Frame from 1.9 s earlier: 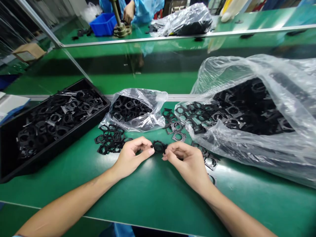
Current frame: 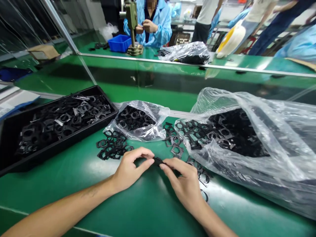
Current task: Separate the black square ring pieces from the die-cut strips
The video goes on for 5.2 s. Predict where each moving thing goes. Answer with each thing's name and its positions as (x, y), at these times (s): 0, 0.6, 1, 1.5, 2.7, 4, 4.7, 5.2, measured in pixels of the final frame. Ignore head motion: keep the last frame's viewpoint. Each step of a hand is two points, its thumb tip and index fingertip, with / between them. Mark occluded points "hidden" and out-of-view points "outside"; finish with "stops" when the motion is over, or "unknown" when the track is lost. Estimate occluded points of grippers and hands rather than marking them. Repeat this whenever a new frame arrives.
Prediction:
black square ring piece assembly: (158, 161) (158, 171) (163, 179) (156, 164) (156, 163) (158, 161) (157, 164) (157, 166)
left hand: (151, 159)/(152, 158) (151, 165)/(154, 164) (150, 174)/(164, 177) (149, 160)/(157, 160) (151, 161)/(153, 161) (154, 161)/(152, 159) (156, 161)/(153, 166) (154, 163)/(151, 167)
right hand: (161, 163)/(157, 166) (159, 171)/(163, 179) (163, 169)/(169, 179) (162, 167)/(156, 163) (161, 165)/(157, 164) (159, 161)/(160, 170) stops

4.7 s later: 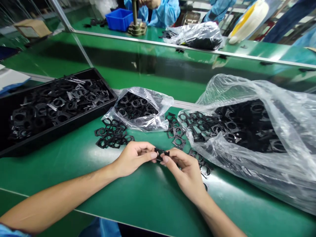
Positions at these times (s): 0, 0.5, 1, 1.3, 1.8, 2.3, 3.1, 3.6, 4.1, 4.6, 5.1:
black square ring piece assembly: (161, 155) (161, 158) (161, 159) (162, 156) (161, 158) (162, 155) (161, 149) (160, 152) (159, 154) stops
left hand: (160, 153)/(156, 157) (159, 155)/(155, 159) (160, 163)/(158, 162) (159, 155)/(159, 154) (160, 157)/(158, 159) (160, 153)/(158, 152) (159, 153)/(157, 144) (160, 152)/(155, 151) (161, 153)/(157, 157) (160, 153)/(154, 160) (160, 153)/(154, 158)

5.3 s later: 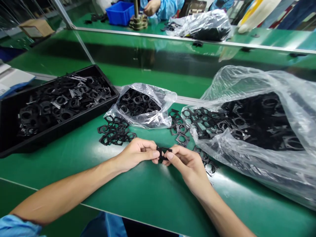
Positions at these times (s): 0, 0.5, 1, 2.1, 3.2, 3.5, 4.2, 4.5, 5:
black square ring piece assembly: (163, 154) (163, 155) (163, 159) (163, 156) (163, 153) (162, 152) (162, 152) (162, 155) (161, 147)
left hand: (163, 153)/(156, 160) (162, 154)/(162, 154) (162, 160)/(160, 162) (165, 155)/(160, 152) (163, 149)/(160, 150) (162, 148)/(161, 148) (160, 149)/(158, 147) (156, 153)/(155, 154) (152, 141)/(156, 139)
right hand: (164, 152)/(165, 159) (165, 152)/(166, 160) (161, 155)/(163, 161) (163, 156)/(165, 154) (164, 154)/(166, 153) (164, 153)/(166, 152) (165, 152)/(167, 153) (165, 155)/(169, 155) (161, 155)/(165, 151)

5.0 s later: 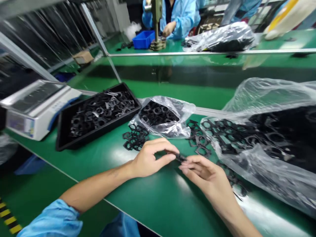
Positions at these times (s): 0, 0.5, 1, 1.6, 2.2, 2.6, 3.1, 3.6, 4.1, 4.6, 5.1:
small black square ring piece: hidden hidden hidden (180, 155) (179, 153) (183, 165) (178, 159) (179, 162) (179, 163) stops
black ring frame piece: hidden hidden hidden (198, 161) (199, 160) (190, 168) (183, 163) (181, 163) stops
left hand: (172, 151)/(175, 150) (116, 101)/(117, 101) (150, 139)/(151, 142) (178, 154)/(179, 149) (178, 151)/(176, 148) (183, 163)/(180, 161) (176, 159)/(174, 158) (173, 160)/(174, 158) (173, 159)/(175, 158) (172, 159)/(174, 159) (173, 161)/(176, 163)
right hand: (180, 166)/(184, 163) (190, 159)/(187, 162) (199, 158)/(195, 151) (196, 162)/(193, 151) (202, 154)/(194, 151) (196, 165)/(179, 158) (185, 161)/(181, 160) (182, 162)/(180, 168) (183, 163)/(179, 170) (182, 166)/(177, 168) (179, 167)/(177, 169)

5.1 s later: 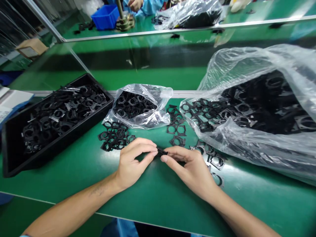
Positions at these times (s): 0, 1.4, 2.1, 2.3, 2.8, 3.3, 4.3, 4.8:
left hand: (155, 150)/(158, 152) (154, 151)/(153, 150) (154, 152)/(161, 152) (154, 154)/(162, 155) (156, 155)/(159, 154) (158, 152)/(155, 150) (159, 150)/(156, 151) (163, 156)/(161, 160)
right hand: (161, 155)/(160, 157) (167, 154)/(160, 157) (168, 149)/(170, 160) (166, 150)/(166, 161) (170, 154)/(161, 152) (165, 153)/(164, 153) (164, 152)/(165, 154) (164, 153)/(164, 160)

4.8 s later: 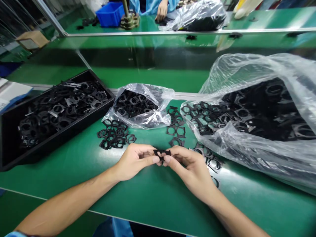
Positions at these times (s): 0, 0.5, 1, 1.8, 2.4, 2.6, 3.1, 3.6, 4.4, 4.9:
left hand: (163, 157)/(160, 161) (161, 154)/(159, 155) (159, 155)/(158, 159) (156, 151)/(155, 158) (159, 153)/(157, 156) (159, 156)/(158, 160) (162, 164)/(158, 165) (159, 157)/(157, 160) (164, 160)/(160, 156) (161, 154)/(156, 153)
right hand: (164, 154)/(163, 161) (162, 154)/(164, 162) (164, 157)/(163, 168) (160, 151)/(162, 161) (160, 150)/(164, 162) (158, 154)/(162, 163) (158, 156)/(159, 157) (157, 158)/(161, 158) (163, 152)/(164, 163) (165, 153)/(163, 160)

